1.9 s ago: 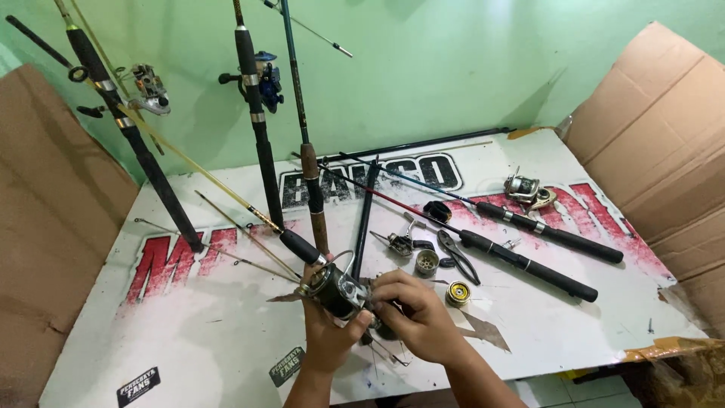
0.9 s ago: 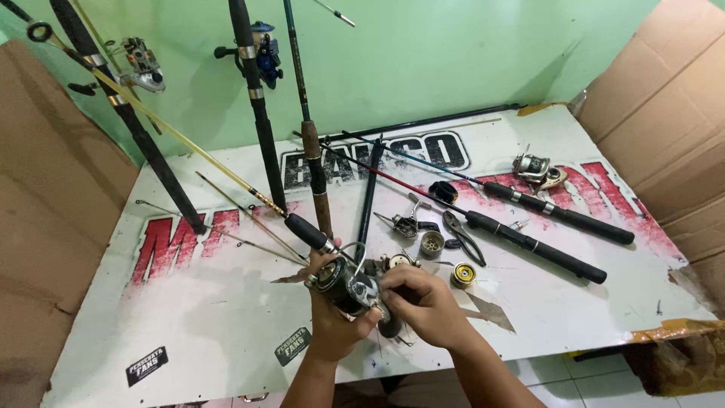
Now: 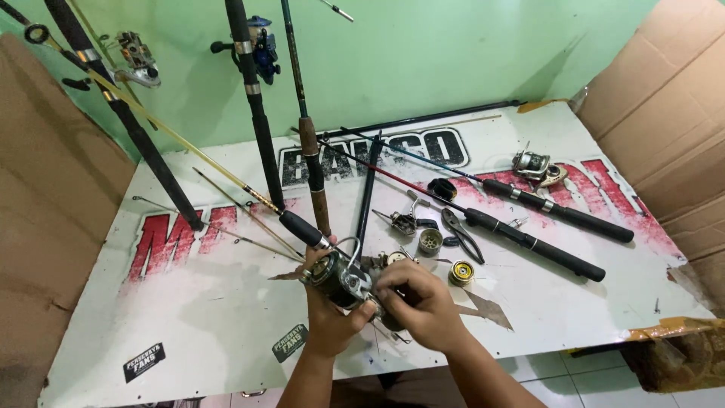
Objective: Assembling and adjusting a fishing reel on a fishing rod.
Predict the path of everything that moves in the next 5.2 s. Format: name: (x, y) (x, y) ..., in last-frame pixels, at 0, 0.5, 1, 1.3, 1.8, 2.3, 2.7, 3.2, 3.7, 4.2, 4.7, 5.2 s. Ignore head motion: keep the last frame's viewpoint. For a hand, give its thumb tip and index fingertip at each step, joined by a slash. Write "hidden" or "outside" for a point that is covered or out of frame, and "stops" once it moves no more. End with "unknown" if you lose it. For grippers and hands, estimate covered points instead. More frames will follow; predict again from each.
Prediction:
small dark grey cloth: (387, 311) (378, 296) (377, 291) (379, 296) (376, 294) (377, 297) (381, 302) (386, 311) (387, 311) (377, 295) (376, 294) (373, 283)
left hand: (370, 308)/(332, 251) (363, 301)/(319, 248) (364, 295)/(317, 243) (358, 294)/(316, 244) (361, 298)/(318, 247) (362, 297)/(322, 243) (368, 306)/(337, 252) (364, 305)/(333, 249) (368, 308)/(336, 255) (366, 303)/(333, 251) (363, 301)/(329, 246) (362, 298)/(327, 248)

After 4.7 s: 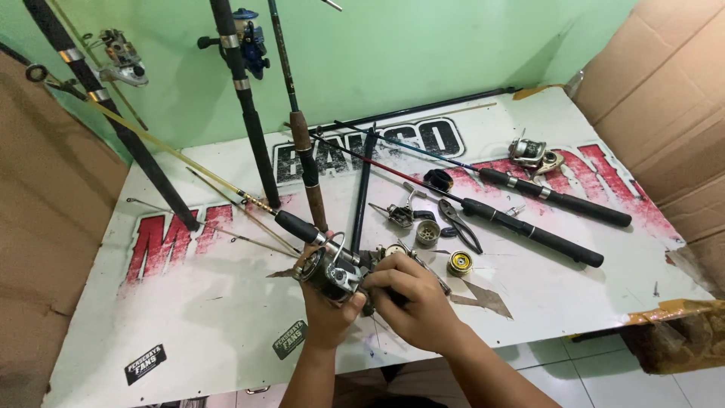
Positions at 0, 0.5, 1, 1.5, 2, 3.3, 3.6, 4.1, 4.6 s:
small dark grey cloth: (372, 289) (368, 277) (371, 286) (367, 290) (365, 290) (363, 290) (363, 290) (371, 300) (384, 323)
right hand: (374, 294)/(365, 287) (381, 293)/(371, 286) (384, 298)/(376, 292) (380, 300)/(376, 299) (377, 303)/(372, 303) (376, 302)/(369, 296) (376, 297)/(368, 288) stops

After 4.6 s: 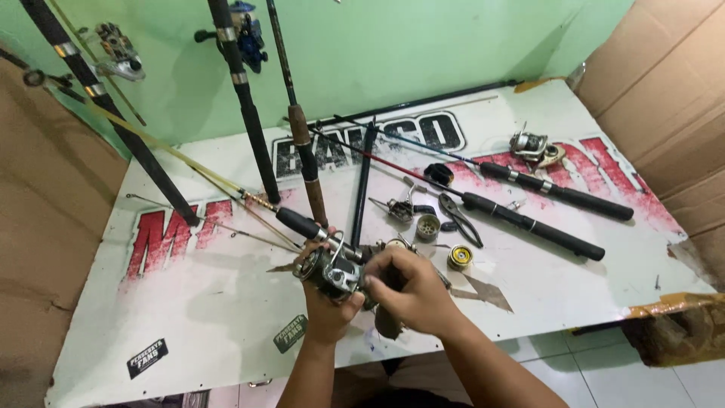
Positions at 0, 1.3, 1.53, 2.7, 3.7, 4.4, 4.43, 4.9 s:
silver and black spinning reel: (333, 273) (343, 281) (339, 279) (337, 275) (341, 289) stops
small dark grey cloth: (385, 315) (383, 306) (381, 300) (380, 286) (376, 299) (364, 290) stops
left hand: (360, 293)/(326, 244) (368, 301)/(338, 250) (364, 300)/(333, 249) (379, 309)/(327, 243) (323, 311)/(335, 248) (324, 301)/(338, 245) (325, 302)/(338, 245) (336, 313)/(344, 247)
right hand: (369, 285)/(370, 280) (379, 283)/(374, 283) (378, 283)/(374, 283) (363, 305)/(362, 273) (373, 288)/(366, 280) (358, 285)/(347, 276) stops

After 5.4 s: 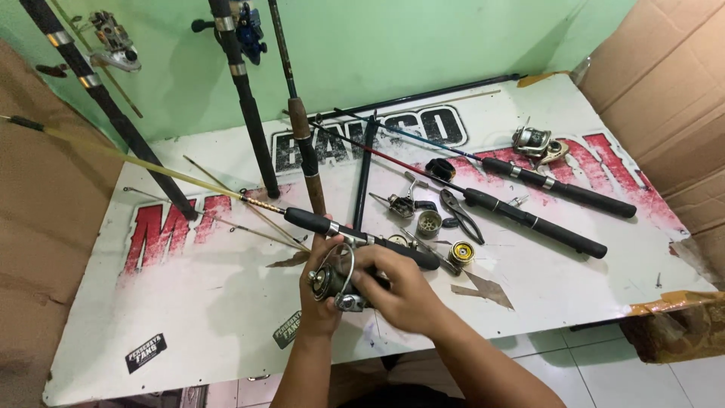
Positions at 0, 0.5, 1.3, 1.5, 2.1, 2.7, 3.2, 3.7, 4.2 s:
yellow fishing rod with black grip: (307, 220) (306, 221) (306, 222) (300, 224) (297, 210) (302, 202) (322, 235) (317, 232) (331, 221)
silver and black spinning reel: (338, 282) (338, 283) (339, 281) (340, 279) (345, 258) (385, 219) (401, 206) (396, 203) (396, 193)
small dark grey cloth: (365, 278) (367, 280) (368, 285) (372, 288) (387, 266) (375, 263) (425, 240) (424, 236) (416, 244)
left hand: (335, 301)/(345, 239) (338, 301)/(344, 239) (338, 305)/(345, 241) (326, 292)/(335, 236) (349, 271)/(340, 221) (343, 251)/(298, 206) (367, 240)/(354, 251) (361, 236)/(363, 218) (369, 236)/(377, 232)
right hand: (354, 278)/(346, 271) (359, 279)/(350, 272) (361, 292)/(352, 283) (348, 323)/(352, 274) (374, 256)/(365, 240) (417, 210)/(396, 196) (427, 194)/(424, 189) (419, 215)/(417, 193) (406, 227)/(412, 215)

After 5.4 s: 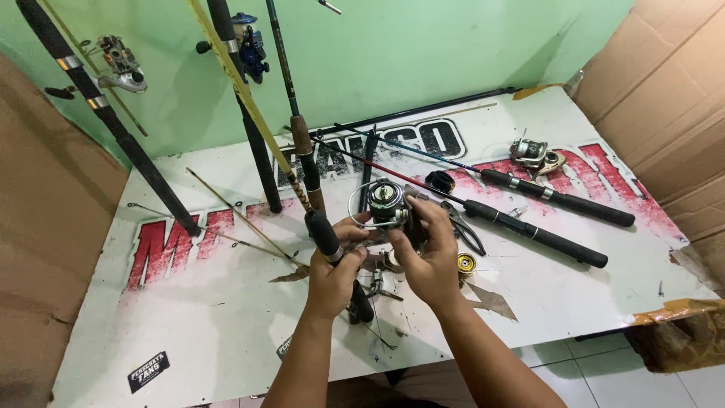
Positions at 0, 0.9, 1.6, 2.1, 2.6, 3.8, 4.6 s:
yellow fishing rod with black grip: (322, 233) (308, 240) (319, 246) (321, 249) (321, 251) (318, 255) (309, 254)
silver and black spinning reel: (386, 204) (377, 214) (384, 211) (385, 211) (381, 210) (379, 215) (373, 212)
small dark grey cloth: (415, 229) (413, 236) (407, 244) (408, 244) (393, 243) (403, 237) (390, 239)
left hand: (365, 249)/(369, 236) (358, 255)/(360, 241) (367, 259)/(369, 230) (366, 261)/(371, 236) (364, 262)/(371, 238) (362, 272)/(369, 247) (360, 268)/(363, 242)
right hand: (388, 230)/(406, 196) (421, 217)/(419, 203) (395, 234)/(399, 231) (395, 233)/(396, 234) (391, 235)/(391, 233) (395, 229)/(394, 227) (385, 236)/(384, 234)

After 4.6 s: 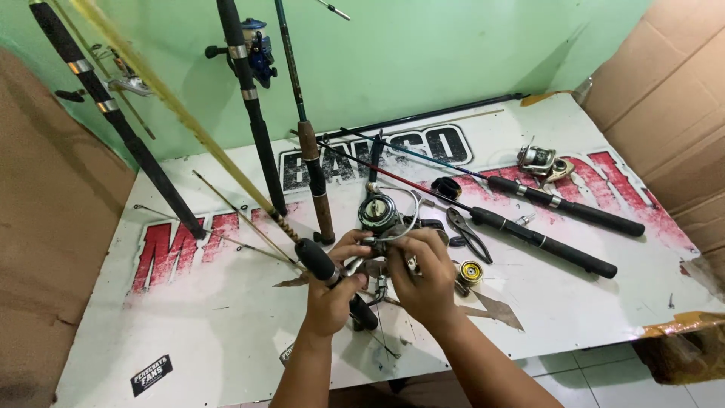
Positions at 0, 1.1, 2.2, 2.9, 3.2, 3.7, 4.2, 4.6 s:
small dark grey cloth: (397, 245) (408, 233) (419, 242) (402, 235) (397, 250) (399, 241) (397, 235) (409, 241)
right hand: (392, 242)/(391, 240) (401, 229)/(398, 225) (406, 234)/(405, 226) (393, 241)/(395, 243) (393, 244)/(389, 246) (397, 239)/(395, 240) (397, 235)/(399, 236) (400, 234)/(401, 232)

